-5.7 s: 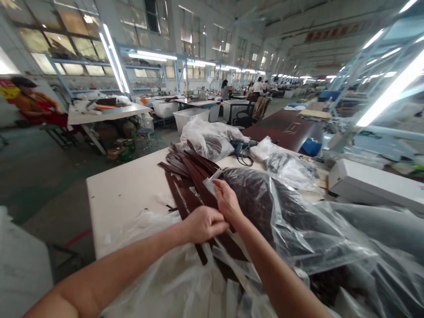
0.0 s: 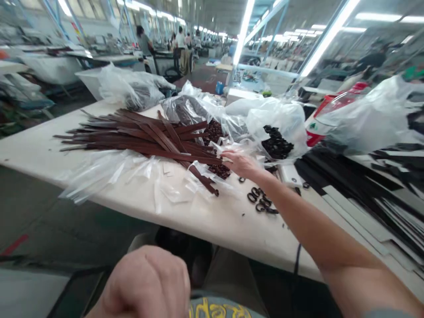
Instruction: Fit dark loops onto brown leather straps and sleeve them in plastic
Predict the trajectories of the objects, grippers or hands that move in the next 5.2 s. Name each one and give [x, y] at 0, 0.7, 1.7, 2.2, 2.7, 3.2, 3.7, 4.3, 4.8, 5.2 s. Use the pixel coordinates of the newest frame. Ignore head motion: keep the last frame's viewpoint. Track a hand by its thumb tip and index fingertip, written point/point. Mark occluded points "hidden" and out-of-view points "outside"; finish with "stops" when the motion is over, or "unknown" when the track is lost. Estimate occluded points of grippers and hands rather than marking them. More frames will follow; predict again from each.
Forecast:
single brown leather strap: hidden [179, 153] [161, 229] [201, 275] [240, 272] [231, 260] [205, 232] [177, 232] [164, 231] [165, 260]
clear plastic sleeve: hidden hidden hidden hidden hidden hidden [174, 239] [169, 252] [154, 246] [128, 232]
clear plastic sleeve: hidden hidden hidden hidden hidden hidden [136, 259] [108, 252] hidden hidden
left hand: outside [220, 238]/[217, 217] [84, 185]/[93, 173] [198, 266]/[214, 249] [223, 231]/[220, 210] [191, 204]/[188, 200] [161, 244]/[170, 235] [100, 221]/[102, 226] [164, 254]/[166, 253] [126, 225]/[130, 230]
right hand: [224, 162]/[219, 157] [209, 157]/[212, 160] [240, 265]/[228, 248] [196, 283]/[193, 287] [235, 282]/[230, 291] [228, 266]/[221, 272] [196, 239]/[190, 246] [162, 238]/[159, 240] [155, 236]/[151, 238] [168, 269]/[177, 280]

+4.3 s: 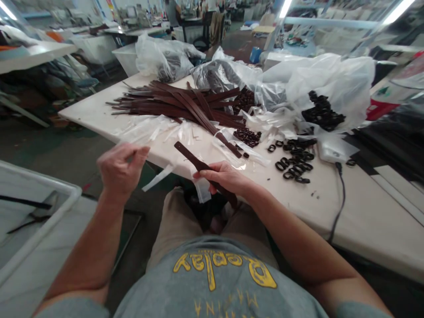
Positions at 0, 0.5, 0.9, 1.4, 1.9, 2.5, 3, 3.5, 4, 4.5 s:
single brown leather strap: [209, 174] [197, 174] [196, 197] [196, 194] [187, 200] [185, 200] [178, 195] [197, 210] [210, 205] [215, 203]
clear plastic sleeve: [202, 187] [188, 184] [167, 174] [169, 177] [136, 170] [159, 177] [157, 182] [169, 196] [194, 190] [209, 197]
left hand: [152, 154]/[153, 158] [197, 191]/[197, 193] [165, 169]/[169, 173] [169, 173]/[174, 176] [149, 169]/[151, 171] [168, 186]/[173, 184] [167, 188]/[173, 184] [160, 181]/[168, 181] [187, 185]/[192, 181] [199, 187]/[201, 184]
right hand: [197, 175]/[193, 179] [191, 174]/[186, 178] [200, 200]/[206, 212] [199, 200]/[206, 209] [196, 207]/[199, 215] [184, 199]/[189, 208] [183, 197]/[189, 207] [206, 205]/[204, 214] [209, 208]/[215, 219] [217, 211]/[221, 220]

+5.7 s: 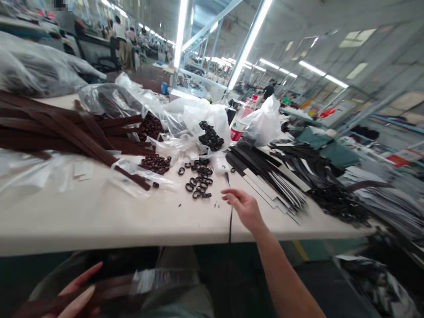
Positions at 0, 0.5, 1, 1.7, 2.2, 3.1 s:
single brown leather strap: hidden hidden [135, 283] [115, 282] [124, 275] [132, 272]
clear plastic sleeve: hidden hidden [160, 275] [135, 276] hidden hidden
white corded device: [220, 163] [220, 163] [238, 191] [252, 196] stops
right hand: [225, 197]/[220, 195] [215, 168]/[224, 164] [250, 203]/[246, 191] [130, 266]/[123, 267] [145, 272]/[143, 277] [130, 274]/[134, 272]

